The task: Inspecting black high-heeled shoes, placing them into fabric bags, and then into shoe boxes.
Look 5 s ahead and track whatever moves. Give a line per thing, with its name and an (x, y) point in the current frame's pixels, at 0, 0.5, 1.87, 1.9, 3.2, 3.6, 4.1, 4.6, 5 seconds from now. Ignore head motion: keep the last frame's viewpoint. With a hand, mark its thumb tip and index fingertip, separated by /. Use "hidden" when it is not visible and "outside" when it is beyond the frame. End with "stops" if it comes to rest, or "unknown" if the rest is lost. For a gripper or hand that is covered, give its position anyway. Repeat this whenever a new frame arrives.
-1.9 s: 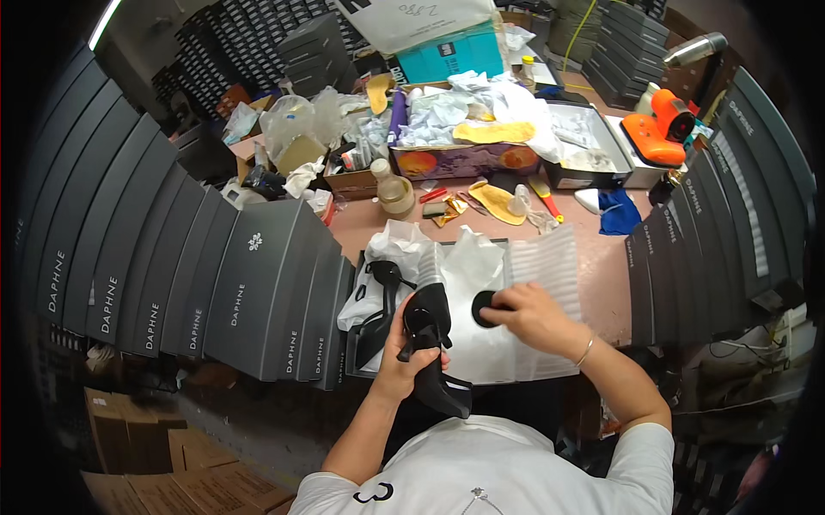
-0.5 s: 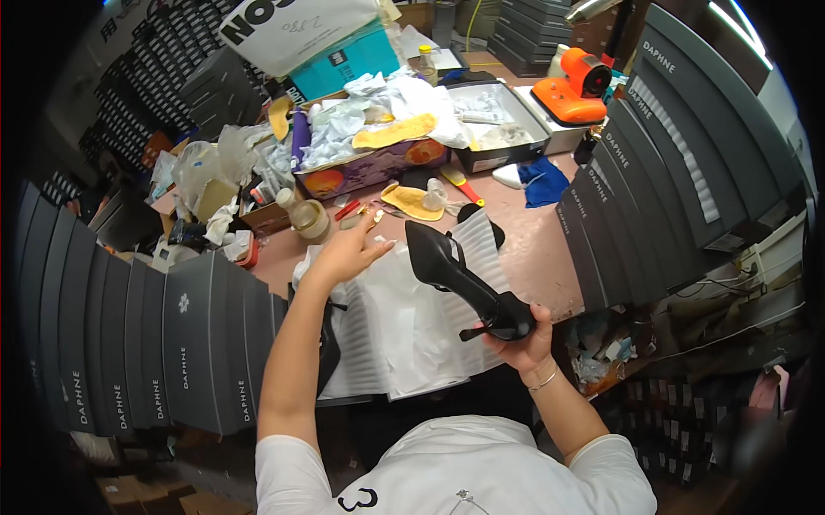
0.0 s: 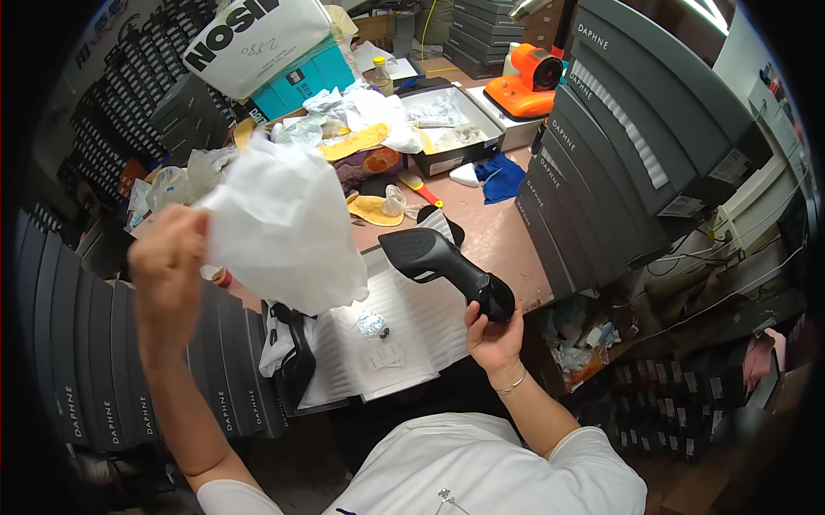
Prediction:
black high-heeled shoe: (451, 265) (412, 338) (335, 363) (333, 364) (478, 340) (433, 313) (479, 290) (448, 368) (389, 367)
white fabric bag: (286, 225) (322, 314) (347, 349) (349, 349) (366, 360) (333, 313) (381, 308) (365, 349) (305, 347)
left hand: (213, 220)/(214, 244) (368, 340)/(358, 326) (330, 358)/(345, 347) (331, 353)/(357, 346) (351, 304)/(351, 294) (370, 340)/(343, 308) (362, 281)/(365, 276) (371, 298)/(371, 287) (319, 356)/(316, 348)
right hand: (512, 294)/(489, 285) (486, 337)/(438, 346) (385, 448)/(359, 421) (380, 453)/(351, 425) (579, 362)/(527, 364) (501, 308)/(458, 318) (546, 312)/(513, 306) (538, 352)/(491, 375) (455, 337)/(418, 359)

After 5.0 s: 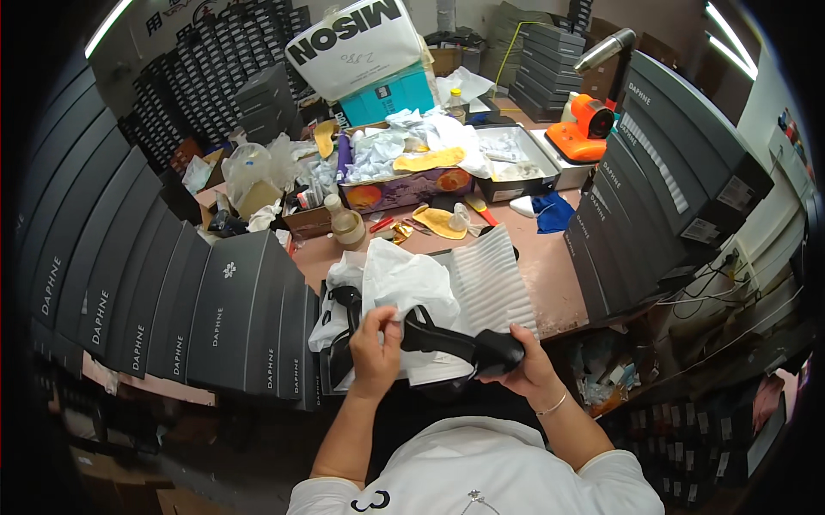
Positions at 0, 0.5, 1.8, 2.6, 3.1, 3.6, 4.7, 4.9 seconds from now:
black high-heeled shoe: (454, 342) (454, 314) (442, 351) (439, 307) (267, 269) (466, 290) (408, 316) (408, 316)
black high-heeled shoe: (347, 328) (347, 328) (347, 328) (347, 328) (347, 328) (347, 328) (338, 314) (364, 331)
white fabric bag: (410, 290) (432, 302) (448, 357) (449, 318) (304, 284) (459, 294) (413, 318) (413, 318)
left hand: (394, 320)/(393, 313) (452, 369)/(453, 364) (368, 333)/(391, 325) (447, 404)/(452, 399) (313, 321)/(298, 310) (417, 313)/(418, 266) (355, 339)/(342, 326) (369, 377)/(361, 353)
right hand: (516, 323)/(480, 339) (470, 316)/(452, 310) (475, 382)/(460, 350) (426, 343)/(429, 304) (431, 326)/(432, 303) (462, 310)/(453, 297) (413, 350)/(409, 323) (409, 338)/(413, 290)

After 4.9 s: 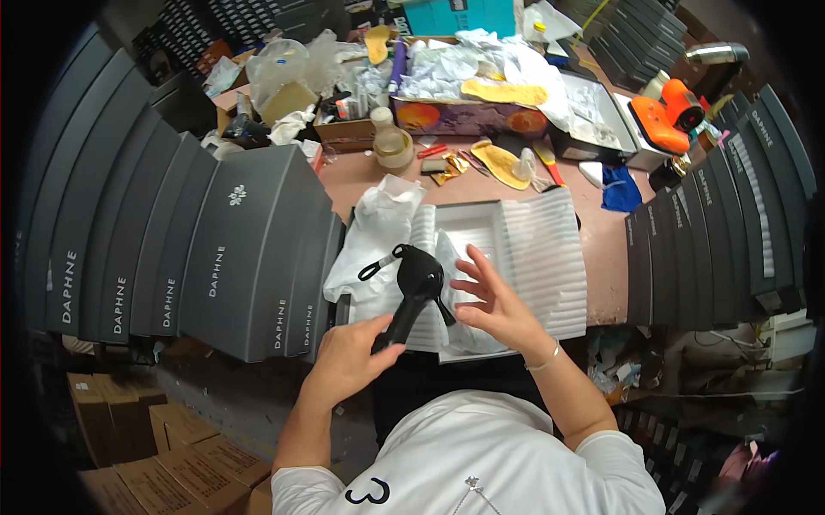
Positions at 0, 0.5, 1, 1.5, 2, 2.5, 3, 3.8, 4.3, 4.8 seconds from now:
black high-heeled shoe: (410, 306) (430, 345) (427, 358) (423, 368) (423, 378) (459, 272) (454, 270) (422, 288) (413, 288) (406, 297)
small whitish wiping cloth: (525, 166) (525, 166) (525, 166) (525, 166) (525, 166) (525, 166) (525, 166) (400, 94) (385, 118) (428, 104)
white ribbed foam sheet: (544, 261) (544, 261) (544, 261) (544, 261) (544, 261) (528, 283) (542, 257) stops
left hand: (399, 349)/(393, 316) (416, 384)/(405, 359) (414, 395)/(403, 369) (405, 407)/(407, 373) (424, 350)/(442, 357) (453, 233)/(478, 251) (451, 232)/(466, 235) (409, 252)/(432, 253) (395, 251)/(420, 250) (395, 265)/(418, 262)
right hand: (457, 312)/(469, 248) (446, 348)/(443, 283) (454, 332)/(432, 303) (461, 325)/(434, 310) (451, 326)/(434, 302) (537, 227)/(536, 222) (550, 181)/(553, 182) (402, 108)/(395, 93) (386, 139)/(383, 115) (423, 114)/(434, 99)

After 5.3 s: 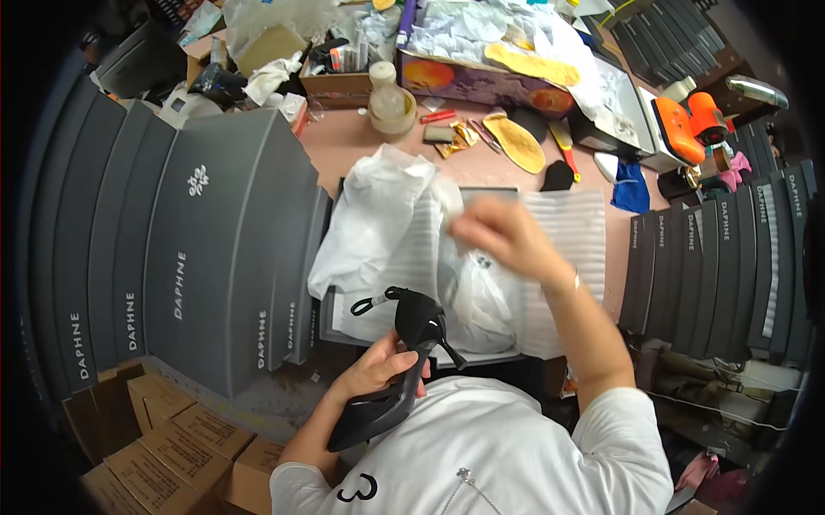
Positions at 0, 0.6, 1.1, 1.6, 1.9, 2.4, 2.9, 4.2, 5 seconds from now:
black high-heeled shoe: (406, 367) (437, 391) (433, 378) (432, 412) (432, 408) (431, 410) (428, 405) (433, 351) (438, 341)
small whitish wiping cloth: (447, 200) (516, 363) (528, 347) (459, 373) (476, 358) (482, 348) (487, 343) (549, 165) (598, 204)
white ribbed foam sheet: (567, 251) (567, 251) (567, 251) (567, 251) (567, 251) (567, 251) (567, 251) (540, 264) (563, 272)
left hand: (415, 357)/(426, 342) (453, 404)/(462, 346) (451, 382)/(456, 331) (458, 397)/(456, 368) (455, 398)/(455, 362) (455, 399)/(452, 364) (434, 396)/(449, 372) (421, 301)/(470, 299) (432, 300)/(462, 314)
right hand: (458, 234)/(457, 234) (527, 364)/(521, 352) (538, 363)/(540, 353) (476, 388)/(477, 380) (493, 372)/(491, 366) (490, 359)/(491, 355) (495, 363)/(494, 356) (525, 248)/(530, 234) (567, 222)/(577, 178)

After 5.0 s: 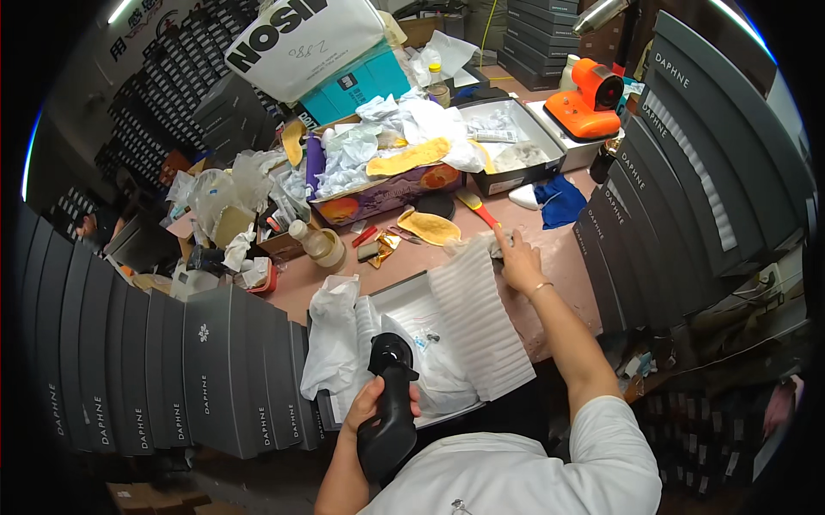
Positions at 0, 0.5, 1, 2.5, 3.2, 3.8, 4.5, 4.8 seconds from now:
black high-heeled shoe: (391, 406) (394, 415) (391, 418) (368, 426) (420, 447) (412, 389) (457, 352) (442, 371)
white fabric bag: (333, 335) (333, 335) (333, 335) (333, 335) (333, 335) (336, 343) (341, 294) (356, 313)
black oval sponge: hidden (524, 252) (509, 234) (533, 279) stops
left hand: (372, 376)/(408, 381) (377, 383)/(409, 384) (382, 391)/(411, 390) (344, 403)/(401, 376) (422, 463)/(422, 430) (337, 284)/(333, 254) (349, 350)/(342, 353) (404, 380)/(387, 351)
right hand: (511, 267)/(499, 225) (521, 243)/(532, 213) (507, 233)/(494, 200) (527, 252)/(531, 227) (419, 406)/(416, 400) (481, 435)/(432, 377) (492, 388)/(463, 349) (470, 419)/(451, 372)

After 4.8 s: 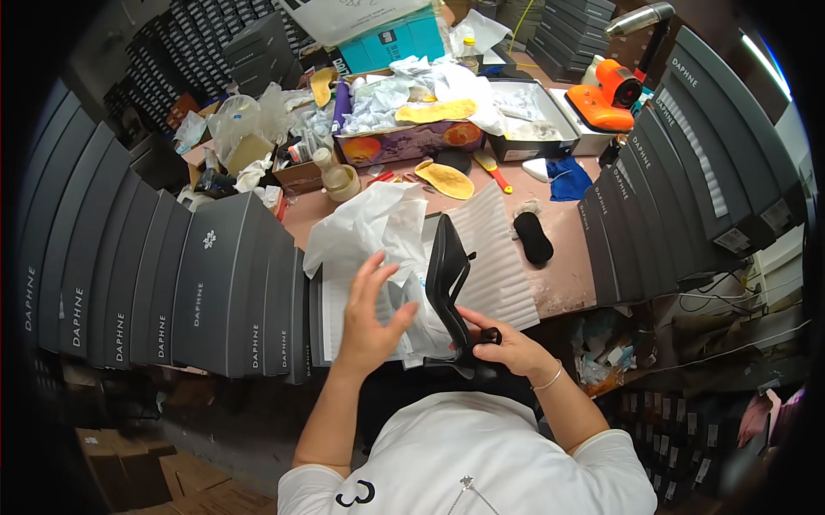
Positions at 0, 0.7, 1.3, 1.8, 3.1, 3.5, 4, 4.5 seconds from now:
black high-heeled shoe: (447, 303) (429, 319) (428, 318) (439, 291) (448, 282) (452, 276) (427, 295) (435, 318)
white fabric bag: (371, 234) (357, 207) (357, 207) (396, 175) (371, 192) (364, 202) (371, 236) (372, 239)
left hand: (413, 303)/(398, 272) (422, 312)/(405, 301) (401, 341)/(396, 335) (410, 190)/(413, 172) (369, 288)/(371, 273) (408, 176)/(393, 178) (344, 325)/(336, 302) (361, 274)/(361, 264)
right hand: (473, 353)/(455, 308) (452, 376)/(437, 330) (451, 372)/(436, 324) (459, 347)/(445, 303) (465, 336)/(454, 293) (466, 336)/(459, 289) (440, 299)/(423, 275) (487, 310)/(437, 310)

